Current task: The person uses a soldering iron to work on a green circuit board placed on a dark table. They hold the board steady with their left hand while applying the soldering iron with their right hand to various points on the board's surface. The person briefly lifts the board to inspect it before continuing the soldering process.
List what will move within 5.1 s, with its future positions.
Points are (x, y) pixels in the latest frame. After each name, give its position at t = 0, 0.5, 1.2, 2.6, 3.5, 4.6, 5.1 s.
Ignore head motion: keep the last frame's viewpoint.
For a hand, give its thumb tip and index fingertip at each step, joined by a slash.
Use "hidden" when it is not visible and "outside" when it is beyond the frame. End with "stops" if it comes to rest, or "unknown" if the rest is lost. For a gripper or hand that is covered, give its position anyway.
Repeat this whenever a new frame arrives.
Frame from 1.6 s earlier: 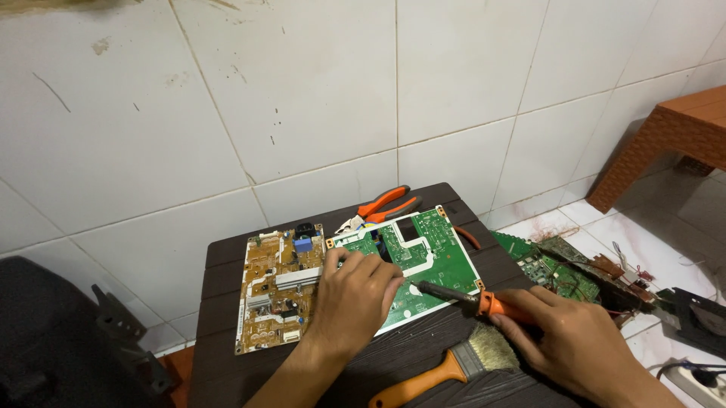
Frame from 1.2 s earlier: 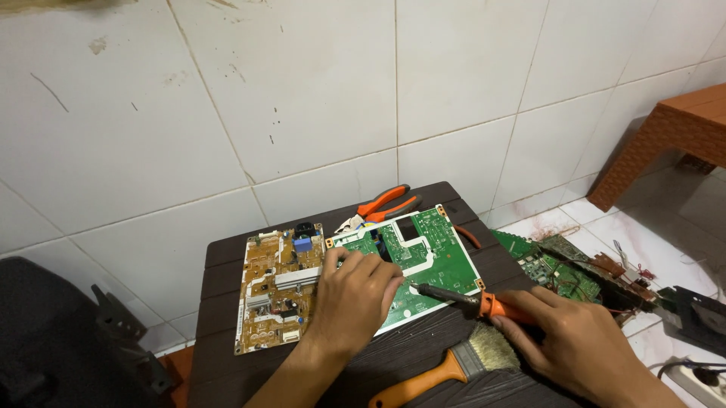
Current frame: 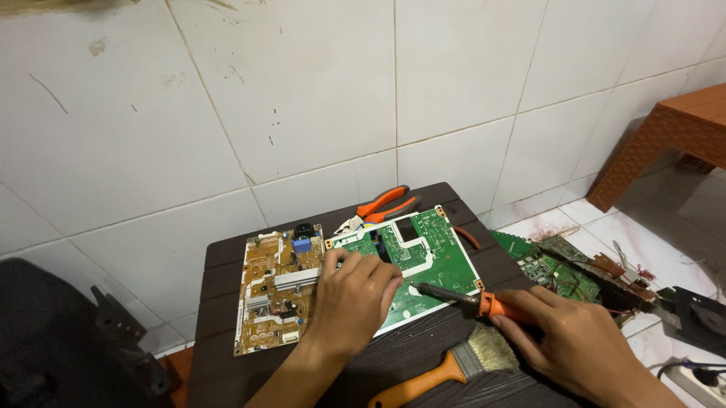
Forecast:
orange-handled soldering iron: (492, 305) (491, 304) (495, 305) (495, 300) (498, 298) (516, 242) (493, 178)
left hand: (404, 281)/(400, 273) (404, 281)/(400, 273) (404, 280)/(401, 273) (404, 282)/(400, 271) (389, 283)/(385, 275) (380, 269)/(376, 274) (376, 268)/(371, 272)
right hand: (499, 320)/(498, 296) (498, 319)/(498, 297) (502, 322)/(498, 293) (501, 317)/(498, 291) (500, 314)/(499, 285) (527, 271)/(518, 275) (536, 232)/(501, 167)

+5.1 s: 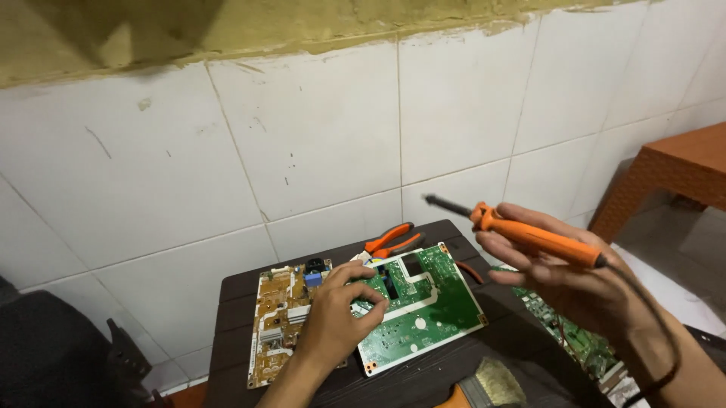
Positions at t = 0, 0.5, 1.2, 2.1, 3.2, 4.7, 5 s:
orange-handled soldering iron: (492, 221) (476, 274) (459, 292) (447, 327) (447, 332) stops
right hand: (533, 270)/(499, 210) (514, 250)/(477, 270) (489, 275)/(462, 283) (461, 334)/(442, 343) (460, 345)/(440, 347) (456, 350)/(438, 347) (456, 354)/(438, 349)

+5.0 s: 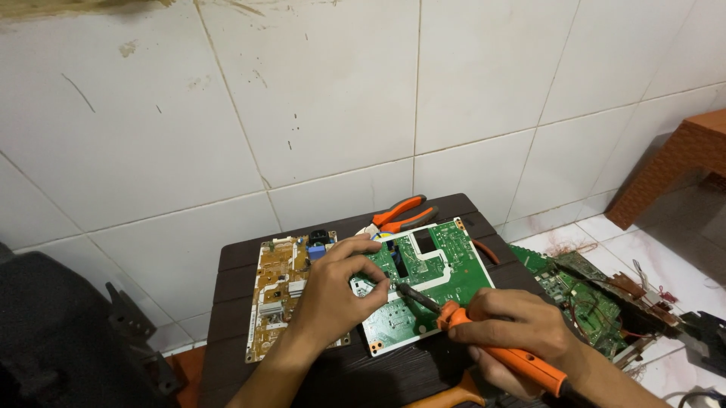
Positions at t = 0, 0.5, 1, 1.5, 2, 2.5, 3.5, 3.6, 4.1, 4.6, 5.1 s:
right hand: (471, 342)/(450, 335) (468, 344)/(449, 339) (472, 338)/(451, 335) (474, 335)/(452, 335) (478, 334)/(452, 334) (473, 339)/(451, 333) (472, 340)/(450, 335) (470, 341)/(449, 336) (473, 341)/(449, 336) (467, 354)/(443, 344) (468, 364)/(444, 348)

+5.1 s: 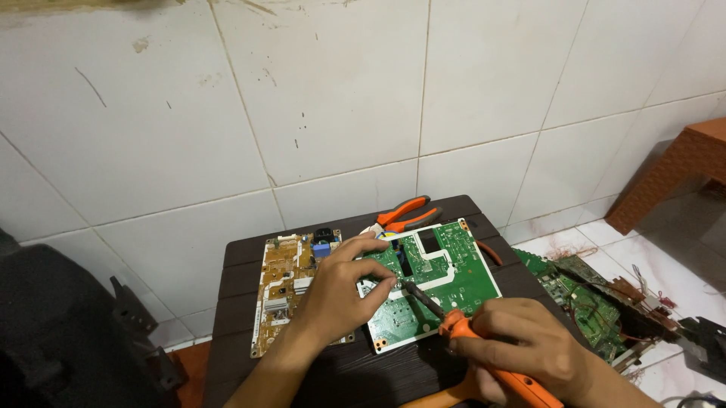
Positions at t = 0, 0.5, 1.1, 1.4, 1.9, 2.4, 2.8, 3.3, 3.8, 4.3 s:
right hand: (475, 361)/(450, 346) (468, 364)/(449, 347) (466, 361)/(448, 344) (473, 356)/(449, 341) (468, 365)/(449, 346) (470, 362)/(449, 342) (469, 378)/(448, 343) (466, 360)/(447, 343) (469, 366)/(446, 344) (470, 353)/(449, 344)

